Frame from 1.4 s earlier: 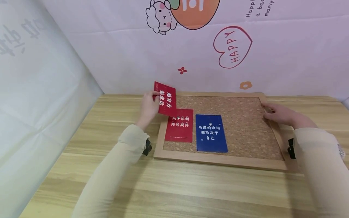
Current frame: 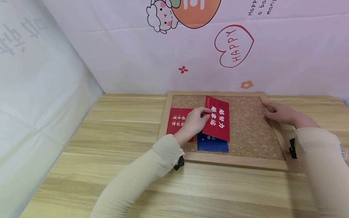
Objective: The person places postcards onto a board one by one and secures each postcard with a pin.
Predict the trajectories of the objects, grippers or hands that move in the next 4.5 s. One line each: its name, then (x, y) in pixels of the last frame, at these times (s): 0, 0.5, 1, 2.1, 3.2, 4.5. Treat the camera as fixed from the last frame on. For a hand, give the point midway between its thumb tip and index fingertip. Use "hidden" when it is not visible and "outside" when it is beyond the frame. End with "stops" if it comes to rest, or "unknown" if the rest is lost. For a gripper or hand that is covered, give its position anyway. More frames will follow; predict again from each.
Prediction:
red postcard with large white characters: (217, 118) (226, 121) (236, 126) (246, 133) (248, 134) hidden
left hand: (214, 113) (223, 120) (233, 126) (243, 131) (245, 132) unknown
right hand: (267, 108) (267, 108) (267, 108) (267, 108) (267, 109) (289, 110)

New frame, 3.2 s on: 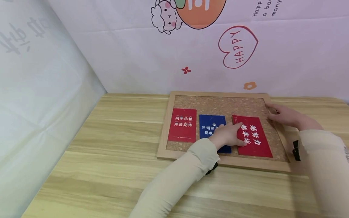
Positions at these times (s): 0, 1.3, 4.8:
right hand: (270, 110) (293, 112) unknown

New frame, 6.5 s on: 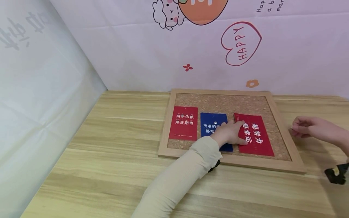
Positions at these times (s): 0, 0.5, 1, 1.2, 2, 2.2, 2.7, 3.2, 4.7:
small metal pin: (290, 129) (286, 129) (280, 127) (275, 125) (256, 120) (251, 119) (245, 120) stops
right hand: (296, 129) (292, 127) (283, 125) (280, 124) (259, 119) (255, 119) (249, 118) stops

